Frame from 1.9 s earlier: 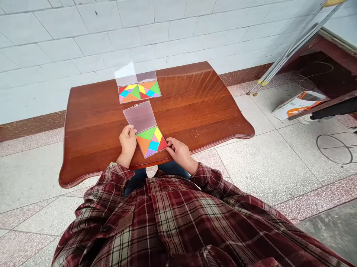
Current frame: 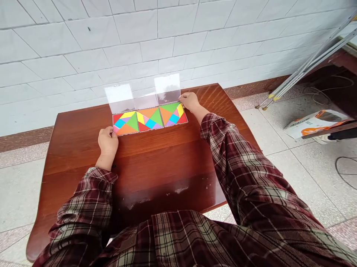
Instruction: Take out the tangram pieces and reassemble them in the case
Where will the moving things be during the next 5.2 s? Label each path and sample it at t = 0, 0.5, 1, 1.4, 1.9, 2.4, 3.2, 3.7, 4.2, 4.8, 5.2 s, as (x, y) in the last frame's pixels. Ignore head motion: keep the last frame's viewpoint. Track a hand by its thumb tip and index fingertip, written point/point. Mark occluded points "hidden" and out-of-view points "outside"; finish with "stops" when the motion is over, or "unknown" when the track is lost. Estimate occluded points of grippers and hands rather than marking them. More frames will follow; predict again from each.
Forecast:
clear plastic tangram case: (124, 118) (122, 120) (122, 159) (138, 195) (141, 197) (143, 189) (143, 188) (141, 188) (142, 190) (142, 188) (142, 187)
large orange triangle piece: (127, 130) (127, 130) (127, 130) (127, 130) (127, 130) (127, 130) (148, 199) (154, 203) (179, 178) (173, 201) (173, 201)
blue square piece: (120, 124) (120, 124) (120, 124) (120, 124) (120, 124) (120, 124) (120, 124) (120, 124) (120, 124) (143, 188) (141, 193)
left hand: (112, 135)/(115, 131) (111, 138)/(114, 132) (112, 175)/(115, 161) (129, 208)/(133, 191) (129, 176)/(127, 164) (128, 174)/(123, 161) (130, 170)/(127, 163) stops
right hand: (180, 100)/(178, 101) (184, 106)/(184, 103) (160, 169)/(158, 169) (160, 193)/(155, 189) (166, 196)/(162, 195) (150, 209)/(140, 193) (150, 207)/(142, 189) (155, 192)/(159, 189) (182, 173)/(180, 166) (142, 206)/(133, 193) (146, 200)/(135, 199)

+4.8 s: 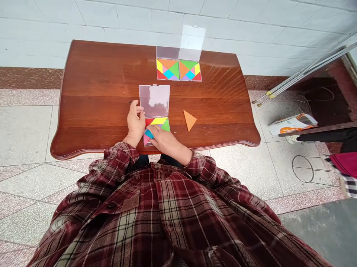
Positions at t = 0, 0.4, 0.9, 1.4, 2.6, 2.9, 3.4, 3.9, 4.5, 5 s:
blue square piece: (149, 133) (149, 135) (151, 134) (152, 133) (190, 122) stops
small purple triangle piece: hidden hidden hidden hidden (158, 125) (156, 125) (169, 114) (179, 116) (191, 117) hidden
yellow parallelogram piece: (159, 121) (159, 121) (159, 121) (159, 121) (159, 121) (159, 121) (159, 121) (159, 121) (154, 121) (185, 107)
right hand: (151, 140)/(144, 129) (155, 135)/(144, 135) (156, 133)/(147, 134) (155, 133)/(149, 132) (156, 127)/(159, 119) (157, 125)/(158, 121) (171, 113)/(169, 116) (186, 115)/(182, 113) (157, 121)/(158, 120) (188, 107)/(182, 107)

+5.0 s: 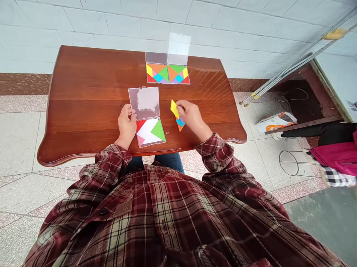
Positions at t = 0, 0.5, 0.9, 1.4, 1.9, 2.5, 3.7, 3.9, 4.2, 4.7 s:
yellow parallelogram piece: (175, 109) (183, 119) stops
large green triangle piece: (158, 130) (158, 130) (157, 128) (160, 126) (173, 124) stops
small pink triangle piece: (140, 140) (140, 140) (140, 140) (140, 140) (140, 140) (140, 139) (192, 130) stops
right hand: (178, 108)/(172, 109) (185, 116)/(181, 115) (155, 135)/(158, 126) (166, 128)/(163, 121) (178, 125)/(177, 119) (137, 146)/(140, 136) (193, 130)/(193, 132) (195, 128)/(194, 129) (173, 127)/(171, 127) (141, 131)/(137, 125)

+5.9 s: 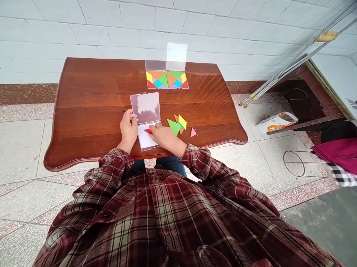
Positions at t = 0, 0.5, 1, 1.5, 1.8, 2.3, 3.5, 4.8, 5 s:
large green triangle piece: (174, 127) (174, 127) (174, 127) (174, 127) (174, 126) (172, 125) (155, 136) (153, 142) (153, 142)
red triangle piece: (149, 131) (156, 125) stops
right hand: (149, 134)/(151, 130) (158, 127)/(160, 125) (181, 125)/(180, 123) (184, 127)/(183, 122) (175, 129)/(174, 120) (171, 131)/(171, 121) (160, 135)/(153, 133) (158, 139)/(152, 136) (159, 141)/(151, 135)

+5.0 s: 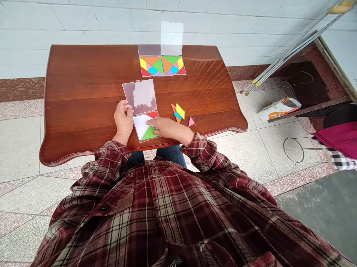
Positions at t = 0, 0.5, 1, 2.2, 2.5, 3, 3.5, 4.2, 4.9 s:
large orange triangle piece: (175, 111) (175, 111) (175, 111) (175, 111) (176, 111) (170, 115) (139, 125) (133, 127) (136, 132)
blue square piece: (178, 116) (178, 116) (178, 116) (186, 109) stops
yellow parallelogram piece: (180, 111) (180, 111) (180, 111) (189, 103) (184, 106) stops
right hand: (156, 132)/(147, 127) (156, 133)/(148, 131) (156, 133)/(147, 129) (186, 109)/(190, 104) (175, 117)/(180, 110) (171, 116)/(175, 114) (146, 121)/(142, 119) (137, 134)/(134, 124) (145, 128)/(141, 125)

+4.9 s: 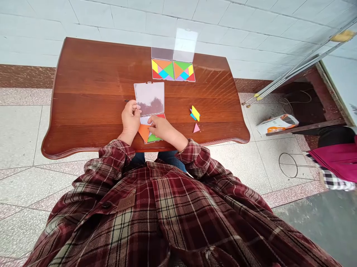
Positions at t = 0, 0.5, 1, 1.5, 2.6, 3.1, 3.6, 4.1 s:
right hand: (150, 129)/(147, 125) (144, 130)/(147, 130) (152, 125)/(153, 126) (151, 126)/(152, 128) (154, 130)/(152, 129) (167, 125)/(165, 125) (196, 116)/(197, 111) (191, 115)/(194, 114)

